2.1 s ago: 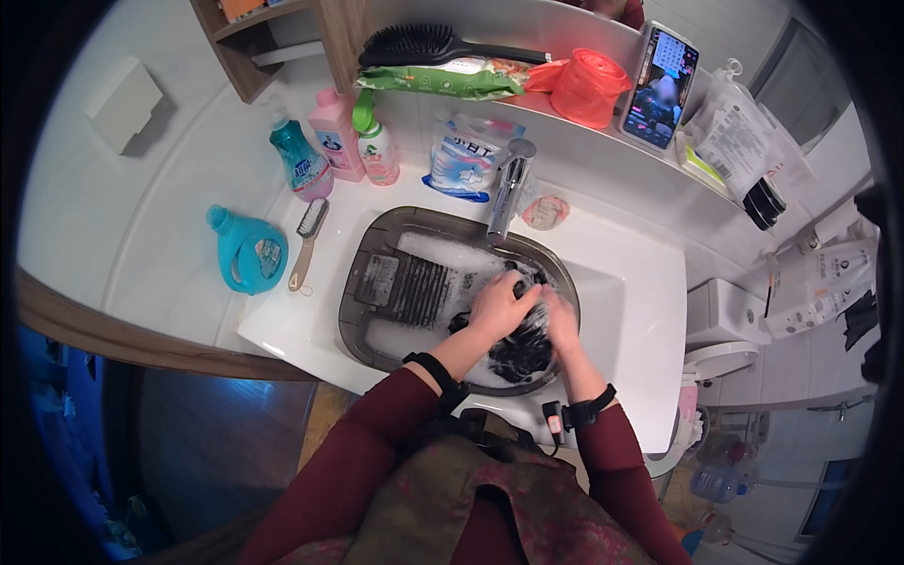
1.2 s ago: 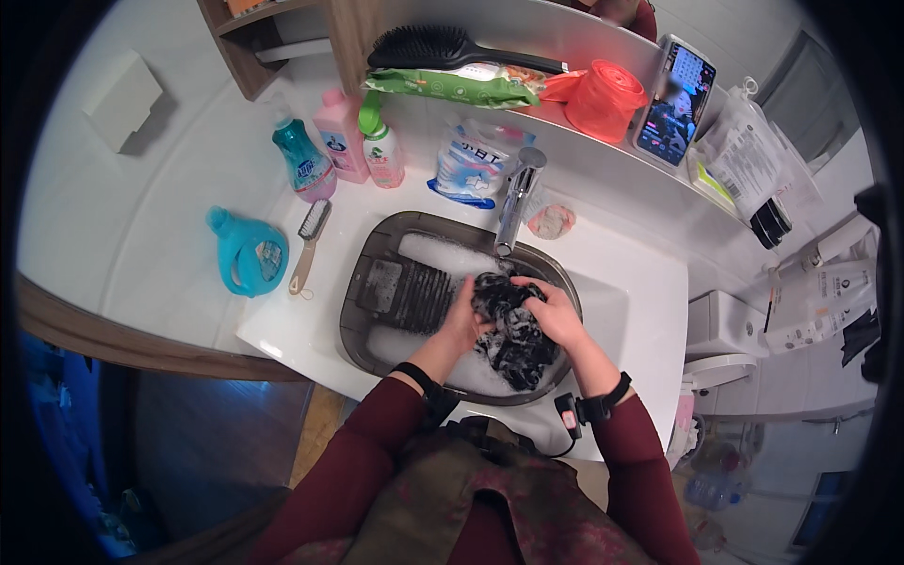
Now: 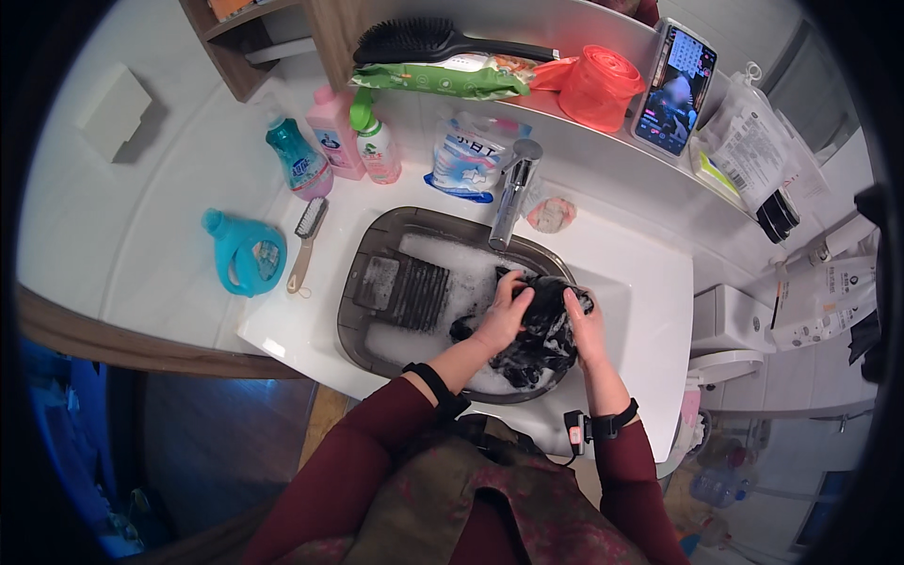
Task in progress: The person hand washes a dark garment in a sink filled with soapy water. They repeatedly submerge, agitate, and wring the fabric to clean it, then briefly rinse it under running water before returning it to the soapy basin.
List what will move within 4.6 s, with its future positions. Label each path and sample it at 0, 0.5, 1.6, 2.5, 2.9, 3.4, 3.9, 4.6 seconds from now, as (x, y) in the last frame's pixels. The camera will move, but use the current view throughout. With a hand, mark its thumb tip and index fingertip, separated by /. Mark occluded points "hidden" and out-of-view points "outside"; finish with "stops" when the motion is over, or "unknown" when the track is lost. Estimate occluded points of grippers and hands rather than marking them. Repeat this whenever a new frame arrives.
black garment: (538, 322) (522, 318) (509, 317) (530, 310) (522, 317) (524, 323) (524, 323) (515, 317)
left hand: (528, 292)/(520, 275) (513, 317)/(501, 304) (489, 290)/(510, 285) (500, 284)/(496, 280) (469, 360)/(481, 350) (464, 442)/(466, 444) (483, 465)/(479, 462) (457, 348)/(468, 327)
right hand: (563, 292)/(570, 286) (522, 337)/(524, 298) (478, 333)/(493, 289) (515, 320)/(557, 284) (516, 341)/(526, 293) (546, 350)/(556, 313) (560, 367)/(566, 330) (502, 318)/(512, 280)

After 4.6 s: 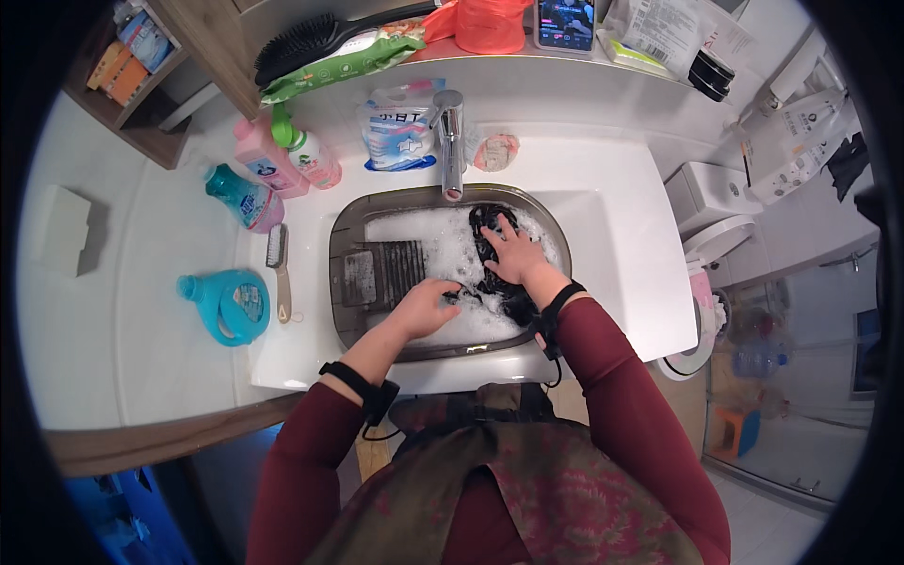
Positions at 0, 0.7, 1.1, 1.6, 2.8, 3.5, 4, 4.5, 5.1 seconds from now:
black garment: (500, 261) (503, 263) (492, 267) (513, 258) (466, 269) (501, 256) (464, 246) (507, 271) (497, 267)
left hand: (456, 310)/(458, 287) (476, 222)/(489, 231) (466, 249)/(480, 248) (476, 289)/(482, 282) (443, 242)/(451, 230) (444, 273)/(444, 253) (446, 229)/(457, 206) (459, 240)/(478, 234) (467, 206)/(505, 213)
right hand: (488, 267)/(484, 229) (487, 238)/(493, 207) (487, 240)/(511, 210) (522, 195)/(523, 193) (471, 243)/(469, 219) (544, 200)/(541, 182) (480, 237)/(478, 221) (460, 239)/(471, 216) (486, 231)/(494, 215)

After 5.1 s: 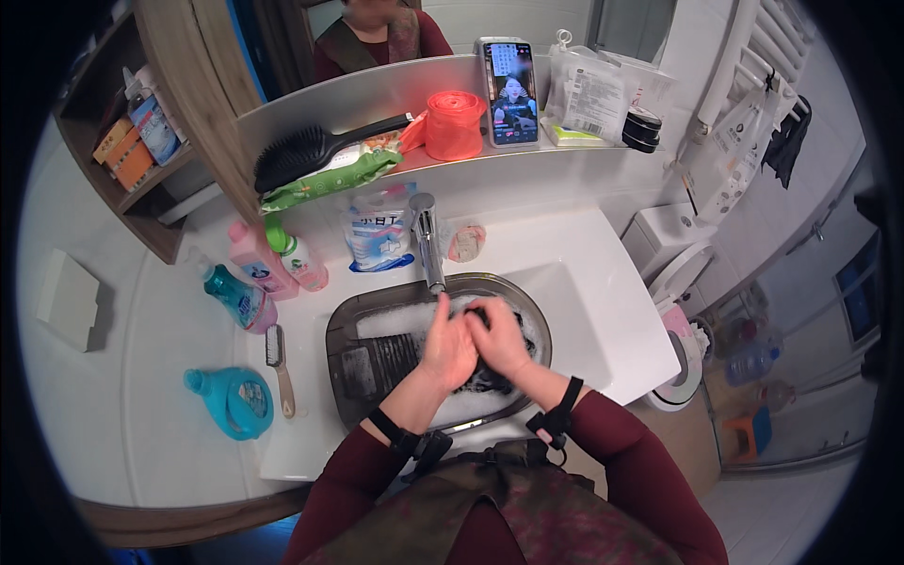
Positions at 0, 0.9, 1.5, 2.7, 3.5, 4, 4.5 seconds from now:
black garment: (483, 346) (468, 360) (480, 354) (480, 350) (488, 351) (486, 351) (484, 364)
left hand: (450, 295)/(482, 297) (476, 387)/(491, 357) (498, 344)/(486, 332) (391, 333)/(415, 330) (447, 364)/(444, 333) (463, 367)/(473, 343) (470, 361)/(469, 360)
right hand: (469, 316)/(474, 300) (452, 368)/(423, 353) (461, 296)/(464, 322) (571, 308)/(556, 307) (525, 346)/(524, 326) (494, 367)/(493, 331) (491, 357)/(498, 338)

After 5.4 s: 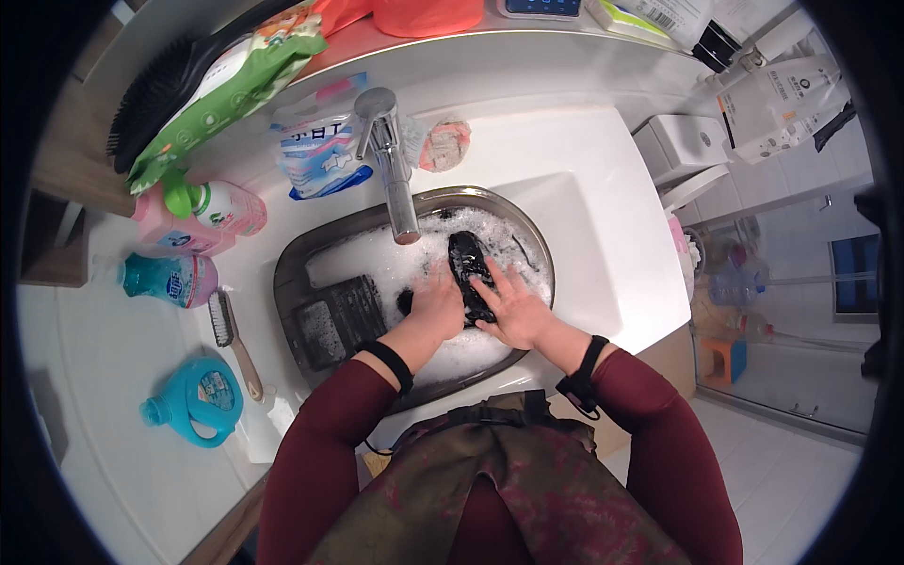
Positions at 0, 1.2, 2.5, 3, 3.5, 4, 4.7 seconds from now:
black garment: (469, 277) (425, 280) (460, 277) (476, 286) (472, 276) (467, 308) (473, 294)
left hand: (450, 308)/(447, 279) (405, 250)/(432, 241) (442, 250)/(454, 244) (450, 243)/(466, 236) (500, 315)/(495, 264) (470, 345)/(496, 312) (499, 294)/(489, 265)
right hand: (479, 323)/(473, 277) (416, 280)/(415, 251) (456, 233)/(456, 229) (463, 237)/(472, 207) (450, 249)/(458, 234) (467, 327)/(416, 241) (454, 236)/(452, 250)

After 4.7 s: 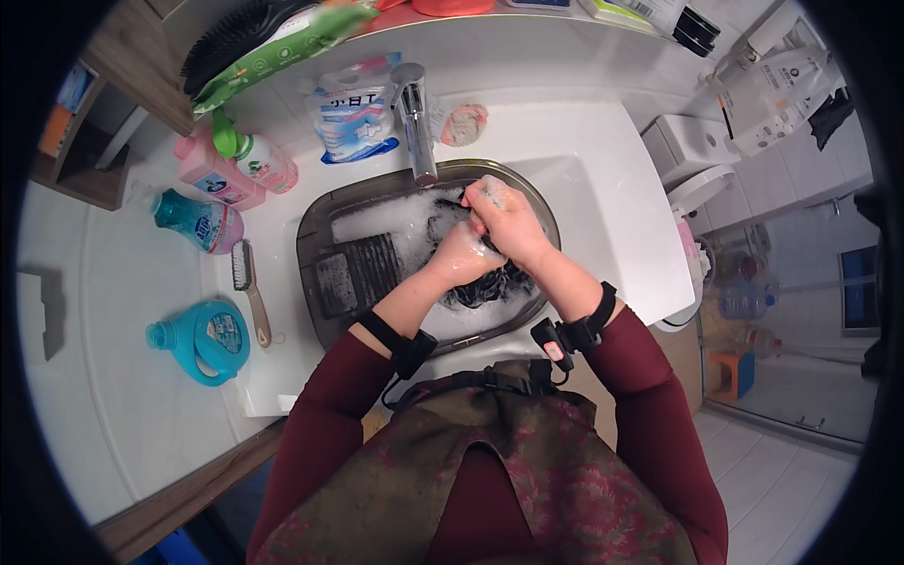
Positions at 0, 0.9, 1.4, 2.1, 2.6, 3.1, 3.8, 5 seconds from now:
black garment: (483, 251) (463, 195) (470, 226) (472, 246) (480, 226) (485, 262) (482, 245) (481, 249)
left hand: (508, 257)/(500, 231) (464, 159)/(482, 165) (448, 231)/(438, 186) (464, 287)/(472, 222) (469, 240)/(447, 196) (475, 332)/(479, 277) (468, 260)/(460, 239) (463, 282)/(456, 258)
right hand: (468, 191)/(465, 206) (459, 274)/(502, 183) (513, 233)/(536, 198) (495, 263)/(488, 236) (494, 235)/(502, 200) (506, 316)/(503, 272) (487, 238)/(489, 221) (489, 264)/(481, 217)

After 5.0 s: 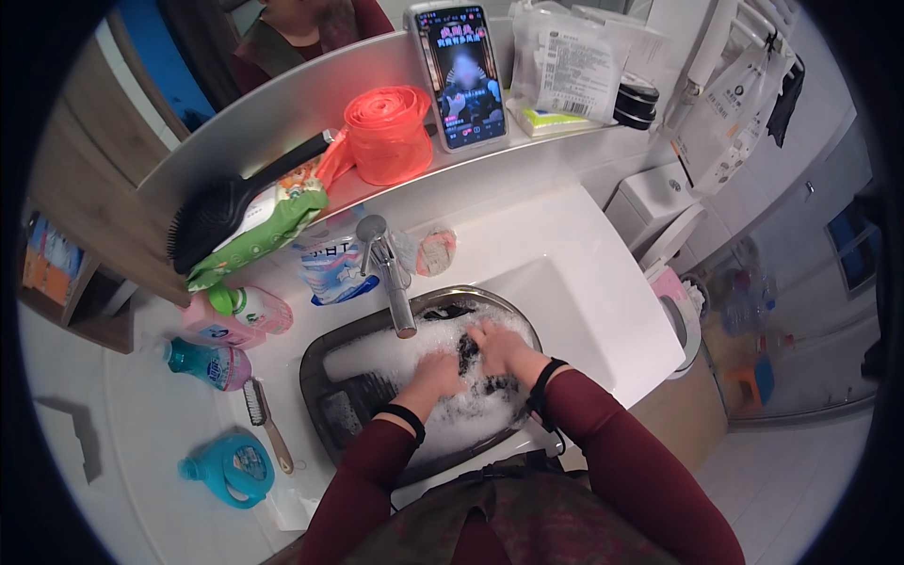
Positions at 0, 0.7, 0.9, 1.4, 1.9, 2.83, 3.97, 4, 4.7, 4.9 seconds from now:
black garment: (473, 359) (426, 374) (407, 373) (438, 365) (439, 379) (432, 367) (465, 382) (465, 382) (440, 388) (439, 384)
left hand: (461, 392)/(452, 370) (417, 384)/(412, 354) (391, 382)/(390, 354) (403, 379)/(403, 356) (410, 379)/(425, 346) (404, 329)/(431, 326) (435, 344)/(446, 347) (435, 343)/(446, 347) (425, 389)/(429, 371) (414, 407)/(409, 357)
right hand: (483, 373)/(468, 329) (449, 398)/(429, 346) (440, 402)/(429, 327) (479, 362)/(481, 325) (458, 391)/(451, 352) (420, 394)/(406, 363) (441, 341)/(447, 324) (441, 342)/(446, 324) (469, 416)/(454, 395) (465, 384)/(461, 365)

